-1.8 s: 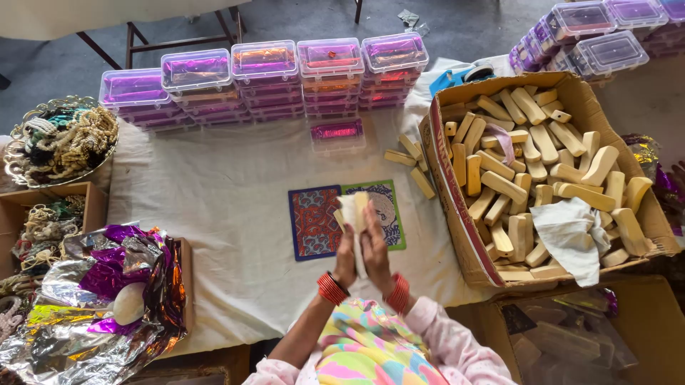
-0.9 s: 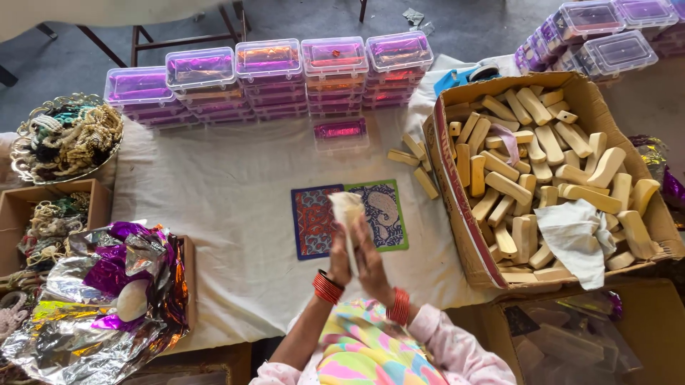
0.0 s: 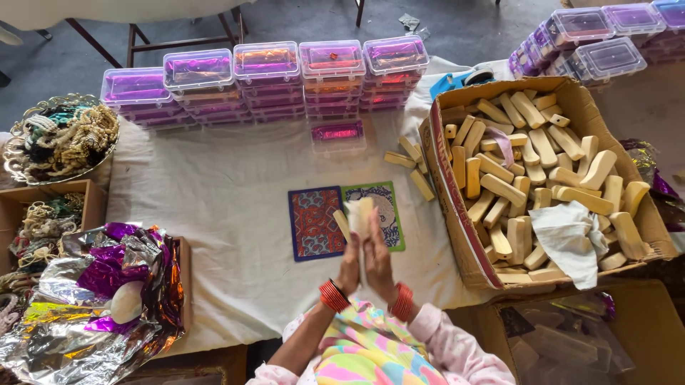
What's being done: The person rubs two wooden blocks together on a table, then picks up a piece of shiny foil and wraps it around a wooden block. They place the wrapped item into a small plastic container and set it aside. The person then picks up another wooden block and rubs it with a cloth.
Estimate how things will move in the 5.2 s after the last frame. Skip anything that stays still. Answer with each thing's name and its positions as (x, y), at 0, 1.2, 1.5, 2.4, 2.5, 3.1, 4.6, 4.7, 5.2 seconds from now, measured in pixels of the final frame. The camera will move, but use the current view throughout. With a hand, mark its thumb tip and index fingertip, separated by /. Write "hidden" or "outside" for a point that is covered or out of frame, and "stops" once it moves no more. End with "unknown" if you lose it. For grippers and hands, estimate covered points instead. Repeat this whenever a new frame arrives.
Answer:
small white polishing cloth: (354, 222) (362, 233) (344, 211) (351, 215) (350, 218) (353, 243) (340, 213) (349, 218) (338, 210)
pale rectangular wooden block: (366, 216) (371, 213) (355, 228) (359, 241) (361, 235) (379, 214) (353, 242) (362, 228) (351, 240)
left hand: (350, 234)/(367, 225) (358, 242)/(371, 230) (337, 224)/(359, 218) (339, 225)/(360, 225) (340, 228)/(360, 222) (334, 230)/(357, 223) (332, 225)/(347, 218) (347, 234)/(362, 223) (328, 222)/(348, 218)
right hand: (368, 239)/(375, 211) (372, 233)/(381, 206) (359, 252)/(366, 223) (360, 256)/(368, 231) (361, 251)/(370, 227) (382, 220)/(388, 200) (355, 271)/(361, 241) (367, 252)/(373, 225) (357, 264)/(361, 236)

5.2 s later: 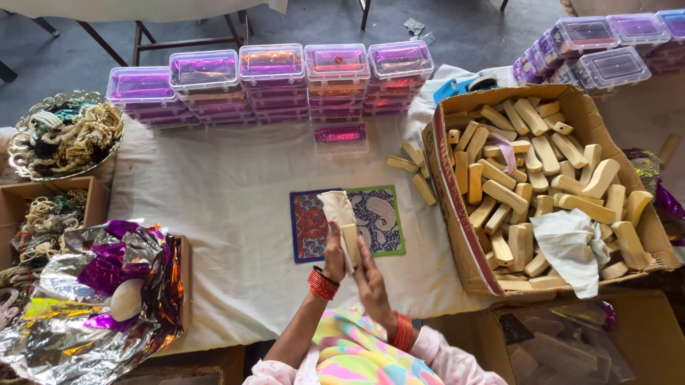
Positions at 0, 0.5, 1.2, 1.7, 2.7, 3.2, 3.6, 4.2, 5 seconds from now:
small white polishing cloth: (338, 213) (344, 216) (348, 217) (372, 243) (350, 219) (343, 217) (361, 233) (364, 233) (344, 213)
pale rectangular wooden block: (351, 243) (357, 242) (359, 228) (380, 211) (359, 227) (351, 248) (367, 208) (375, 205) (351, 247)
left hand: (328, 224)/(347, 220) (336, 228)/(354, 224) (345, 231)/(366, 226) (371, 252)/(374, 230) (348, 236)/(365, 227) (334, 227)/(351, 224) (355, 235)/(372, 226) (357, 237)/(373, 225) (328, 220)/(356, 221)
right hand: (356, 266)/(361, 238) (363, 259)/(367, 235) (367, 249)/(371, 223) (382, 234)/(388, 207) (363, 251)/(367, 222) (357, 270)/(358, 243) (371, 230)/(375, 206) (375, 227)/(379, 203) (352, 273)/(355, 245)

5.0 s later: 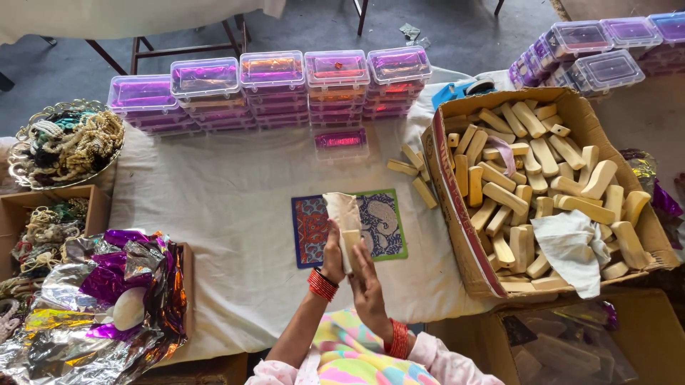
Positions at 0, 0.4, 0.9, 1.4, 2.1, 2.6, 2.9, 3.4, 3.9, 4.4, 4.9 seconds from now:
small white polishing cloth: (344, 216) (364, 233) (371, 241) (361, 233) (349, 218) (345, 214) (369, 239) (370, 240) (364, 231) (351, 219) (350, 225)
pale rectangular wooden block: (351, 249) (376, 213) (384, 208) (375, 218) (363, 235) (358, 245) (379, 219) (378, 212) (375, 214) (362, 230) (361, 243)
left hand: (327, 223)/(355, 224) (358, 240)/(375, 230) (367, 248)/(377, 233) (354, 240)/(374, 237) (343, 231)/(362, 225) (336, 226)/(352, 221) (364, 247)/(379, 236) (366, 249)/(379, 236) (360, 240)/(375, 228) (345, 232)/(363, 224) (345, 235)/(362, 234)
right hand: (352, 275)/(355, 247) (378, 237)/(382, 210) (382, 226)/(389, 202) (376, 240)/(382, 213) (365, 249)/(374, 227) (361, 264)/(368, 240) (381, 236)/(389, 211) (384, 231)/(388, 207) (379, 236)/(379, 211) (366, 255)/(368, 228) (362, 265)/(360, 242)

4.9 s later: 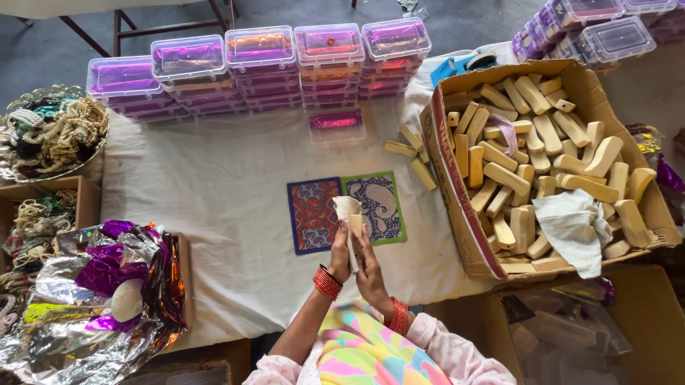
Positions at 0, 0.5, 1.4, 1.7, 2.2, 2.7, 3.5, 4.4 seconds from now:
small white polishing cloth: (346, 212) (320, 234) (330, 207) (337, 206) (331, 202) (338, 200) (344, 209) (342, 209)
pale rectangular wooden block: (356, 232) (402, 206) stops
pale rectangular wooden block: (345, 221) (345, 221) (341, 223) (351, 216) (347, 232) (352, 228) (358, 218) (355, 209)
left hand: (340, 222)/(358, 221) (299, 224)/(323, 215) (323, 220)/(343, 210) (332, 221)/(350, 210) (319, 210)/(341, 206) (325, 212)/(349, 206) (339, 223)/(361, 216) (340, 222)/(358, 210)
right hand: (358, 254)/(356, 230) (395, 213)/(402, 194) (347, 242)/(350, 215) (357, 233)/(360, 207) (350, 253)/(356, 225) (356, 251)/(361, 223) (361, 244)/(367, 213) (360, 231)/(362, 206)

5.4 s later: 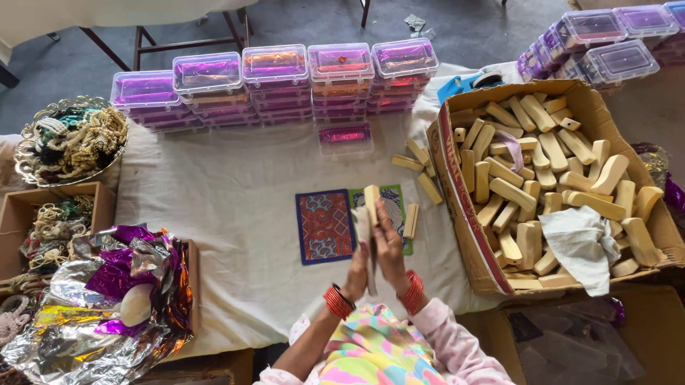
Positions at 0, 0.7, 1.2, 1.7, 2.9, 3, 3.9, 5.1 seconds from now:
small white polishing cloth: (363, 232) (370, 235) (361, 227) (354, 223) (358, 222) (370, 236) (357, 216) (360, 235)
pale rectangular wooden block: (372, 205) (379, 201) (375, 208) (368, 213) (373, 215) (382, 202) (364, 243) (397, 210)
left hand: (360, 243)/(373, 229) (364, 241)/(381, 231) (360, 239)/(374, 228) (348, 230)/(368, 221) (355, 232)/(377, 236) (363, 236)/(382, 230) (343, 222)/(366, 223) (345, 230)/(364, 226)
right hand: (376, 226)/(380, 200) (381, 224)/(383, 199) (373, 231)/(374, 205) (373, 243)/(367, 218) (373, 223)/(384, 196) (380, 208)/(392, 182) (365, 253)/(376, 227) (395, 206)/(407, 190)

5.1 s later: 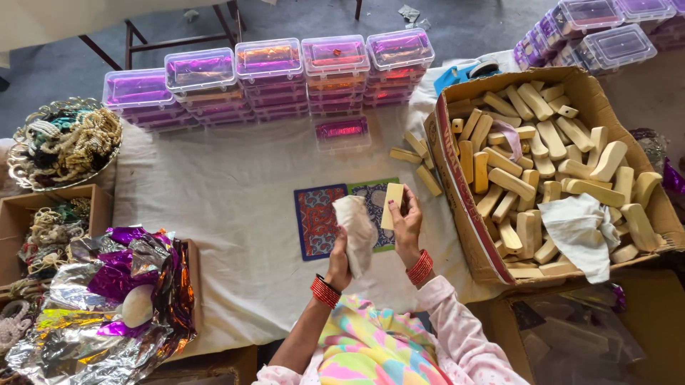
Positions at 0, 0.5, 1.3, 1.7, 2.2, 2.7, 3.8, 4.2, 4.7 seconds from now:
small white polishing cloth: (356, 232) (349, 212) (354, 223) (338, 211) (343, 208) (361, 224) (371, 227) (353, 212) (343, 210)
pale rectangular wooden block: (393, 205) (365, 227) (364, 207) (350, 238) (353, 230) (374, 215) (378, 201) (366, 225) (354, 246)
left hand: (341, 228)/(360, 223) (342, 222)/(361, 217) (351, 231)/(368, 222) (326, 220)/(351, 219) (332, 219)/(358, 217) (355, 230)/(373, 221) (368, 237)/(378, 219) (349, 227)/(368, 217) (328, 219)/(349, 212)
right hand: (390, 202)/(403, 185) (364, 236)/(376, 211) (370, 227)/(375, 201) (357, 256)/(361, 230) (360, 248)/(366, 224) (380, 220)/(382, 198) (383, 213)/(389, 192) (368, 238)/(377, 216) (360, 260)/(365, 234)

